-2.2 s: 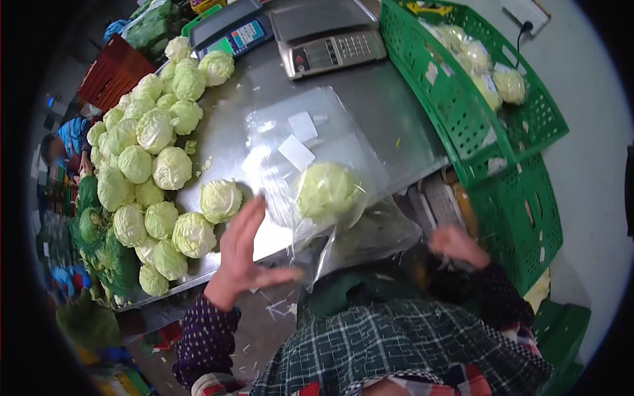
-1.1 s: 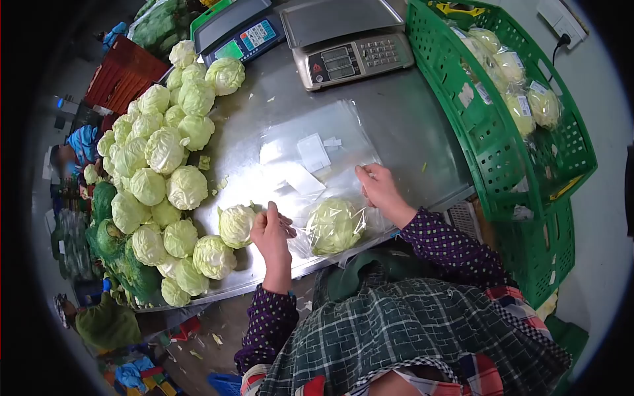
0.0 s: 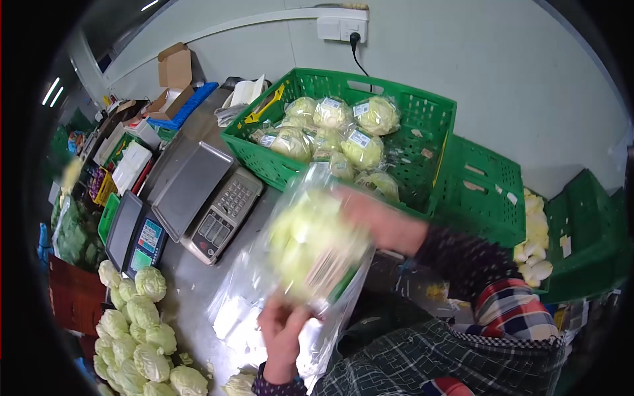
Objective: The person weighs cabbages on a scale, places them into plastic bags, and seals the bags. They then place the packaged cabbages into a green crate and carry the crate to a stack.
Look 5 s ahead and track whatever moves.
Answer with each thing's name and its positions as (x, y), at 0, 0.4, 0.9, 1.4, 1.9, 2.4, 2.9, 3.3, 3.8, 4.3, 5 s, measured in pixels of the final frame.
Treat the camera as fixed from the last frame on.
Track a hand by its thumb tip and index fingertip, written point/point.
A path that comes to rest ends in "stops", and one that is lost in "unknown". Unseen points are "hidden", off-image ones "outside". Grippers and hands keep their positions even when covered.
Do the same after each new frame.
cabbage in a clear bag: (315, 243) (396, 154) hidden hidden hidden hidden (402, 166) stops
large pale green cabbage: (142, 312) (142, 312) (141, 316) (163, 308) (174, 201) (169, 211) (318, 298) (362, 284) (321, 311) (323, 320) (327, 321)
small pale green cabbage: (151, 283) (151, 283) (151, 283) (151, 283) (149, 283) (170, 298) (169, 207) stops
clear plastic bag: hidden hidden hidden hidden hidden hidden (252, 316) (272, 319) (259, 310) (259, 320) (259, 316)
left hand: (305, 313)/(297, 291) (326, 299)/(318, 288) (148, 334)/(138, 339) (158, 312)/(146, 313) (148, 278)/(131, 285) (164, 301)/(159, 305) (292, 333)/(270, 320) (297, 332)/(285, 325) (290, 333)/(288, 329) (295, 349)/(288, 330) (301, 352)/(283, 321)
right hand: (336, 231)/(320, 215) (401, 136)/(393, 140) (204, 256)/(208, 251) (148, 289)/(154, 305) (169, 222)/(165, 192) (162, 281)/(170, 283) (302, 304)/(295, 299) (335, 293)/(333, 293) (316, 279)/(312, 292) (308, 290)/(298, 314) (305, 301)/(300, 303)

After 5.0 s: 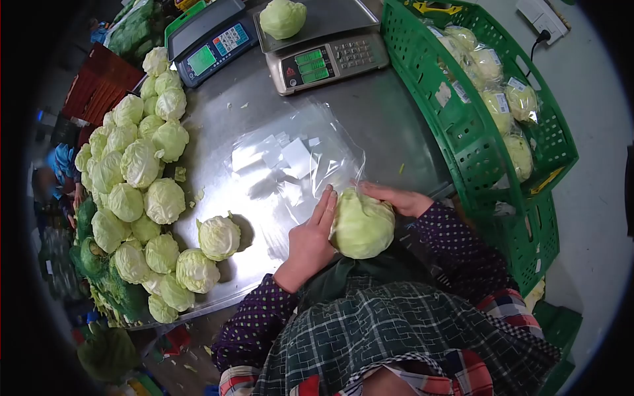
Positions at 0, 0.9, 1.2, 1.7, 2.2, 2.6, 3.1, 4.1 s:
large pale green cabbage: (362, 225) (350, 191) (332, 178) (334, 173) (285, 294) (238, 304) (299, 273) (314, 270)
clear plastic bag: (307, 173) (313, 160) (314, 159) (320, 158) (290, 284) (242, 304) (309, 275) (326, 273)
left hand: (322, 238)/(335, 195) (339, 215)/(346, 177) (336, 231)/(338, 222) (314, 226)/(319, 218) (217, 298)/(187, 310) (152, 340)/(137, 340) (300, 322)/(288, 323) (291, 322)/(263, 304)
right hand: (367, 191)/(353, 189) (367, 169)/(384, 170) (356, 141)/(362, 143) (356, 134)/(357, 134) (324, 191)/(331, 182) (244, 155)/(250, 139) (389, 251)/(389, 233) (469, 268)/(471, 262)

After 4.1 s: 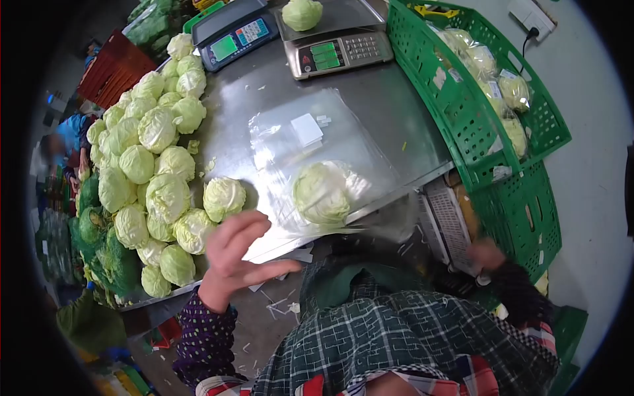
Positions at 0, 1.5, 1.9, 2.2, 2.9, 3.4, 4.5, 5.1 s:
large pale green cabbage: (324, 192) (323, 194) (460, 97) (554, 108) (209, 385) stops
clear plastic bag: (335, 196) (323, 194) (464, 95) (553, 106) (209, 385) stops
green plastic crate: (478, 89) (478, 89) (478, 89) (478, 89) (492, 85) (470, 100) (485, 285) (411, 391)
left hand: (294, 257)/(268, 223) (310, 222)/(300, 180) (390, 124)/(391, 102) (532, 94)/(523, 106) (454, 64)/(440, 51) (441, 5)/outside (550, 249)/(556, 227) unknown
right hand: (473, 245)/(475, 239) (338, 193)/(331, 169) (469, 116)/(465, 97) (558, 101)/(550, 112) (541, 152)/(540, 156) (535, 142)/(538, 151) (489, 323)/(494, 320) unknown

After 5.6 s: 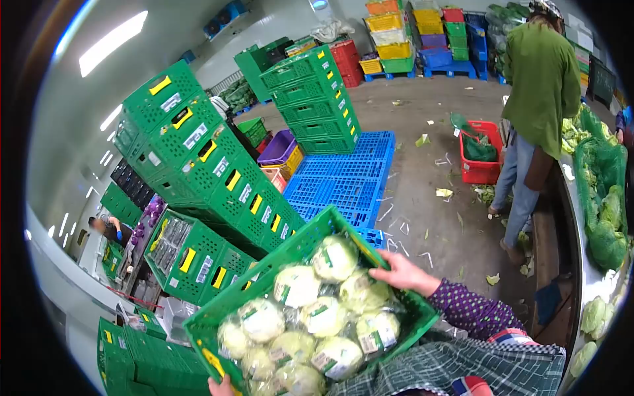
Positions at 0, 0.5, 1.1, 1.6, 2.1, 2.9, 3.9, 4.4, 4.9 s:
green plastic crate: (309, 322) (338, 216) (337, 153) (351, 141) (342, 151) (299, 171) (298, 170) (292, 171) (292, 171)
left hand: (226, 375)/(224, 375) (258, 265)/(253, 267) (287, 158)/(276, 164) (316, 145)/(309, 151) (318, 159)/(314, 164) (280, 175)/(273, 178) (288, 179)/(284, 180) (316, 199)/(318, 200) (364, 184)/(365, 189)
right hand: (370, 273)/(369, 256) (389, 163)/(390, 159) (386, 116)/(387, 119) (387, 117)/(388, 119) (378, 131)/(378, 133) (317, 159)/(317, 161) (319, 159)/(321, 161) (320, 153)/(323, 153) (334, 174)/(334, 176)

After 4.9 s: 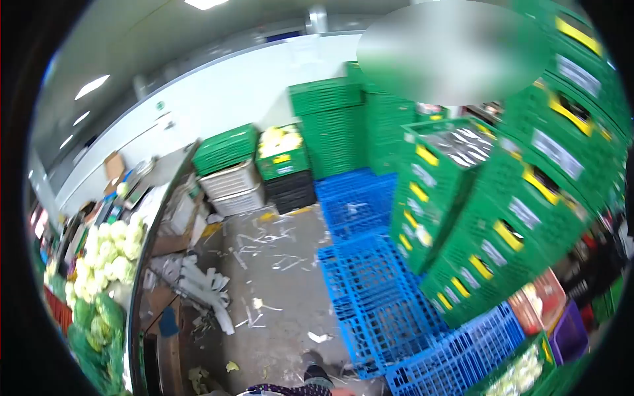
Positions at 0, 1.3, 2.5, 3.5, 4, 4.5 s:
green plastic crate: (226, 148) (226, 148) (223, 143) (223, 141) (220, 143) (196, 138)
left hand: (353, 395)/(353, 393) (242, 274)/(245, 281) (220, 142)/(218, 141) (207, 145)/(205, 146) (193, 138)/(190, 141) (167, 127)/(166, 128)
right hand: outside (234, 193)/(236, 197) (220, 123)/(220, 121) (228, 134)/(233, 132) (251, 118)/(253, 119) (225, 112)/(226, 115)

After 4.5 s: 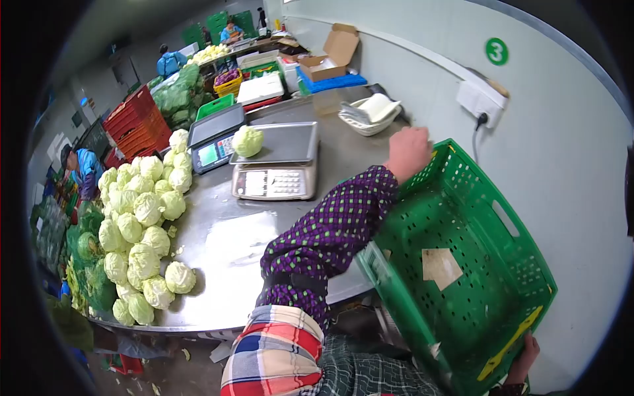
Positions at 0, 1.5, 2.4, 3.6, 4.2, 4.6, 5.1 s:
small pale green cabbage: (248, 141) (253, 144) (289, 327) (291, 293) (270, 289) (256, 274) (192, 290)
clear plastic bag: (236, 252) (236, 252) (249, 263) (243, 260) (236, 263) (239, 261) (208, 281)
green plastic crate: (451, 267) (413, 232) stops
left hand: (428, 153)/(424, 152) (264, 302)/(264, 294) (249, 297)/(249, 287) (249, 290)/(252, 286) (267, 311)/(271, 283) (241, 308)/(246, 301) (161, 268)/(161, 268)
right hand: (532, 334)/(525, 340) (245, 131)/(262, 134) (293, 300)/(263, 309) (303, 272)/(283, 274) (271, 288)/(277, 281) (272, 262)/(282, 259) (218, 248)/(226, 251)

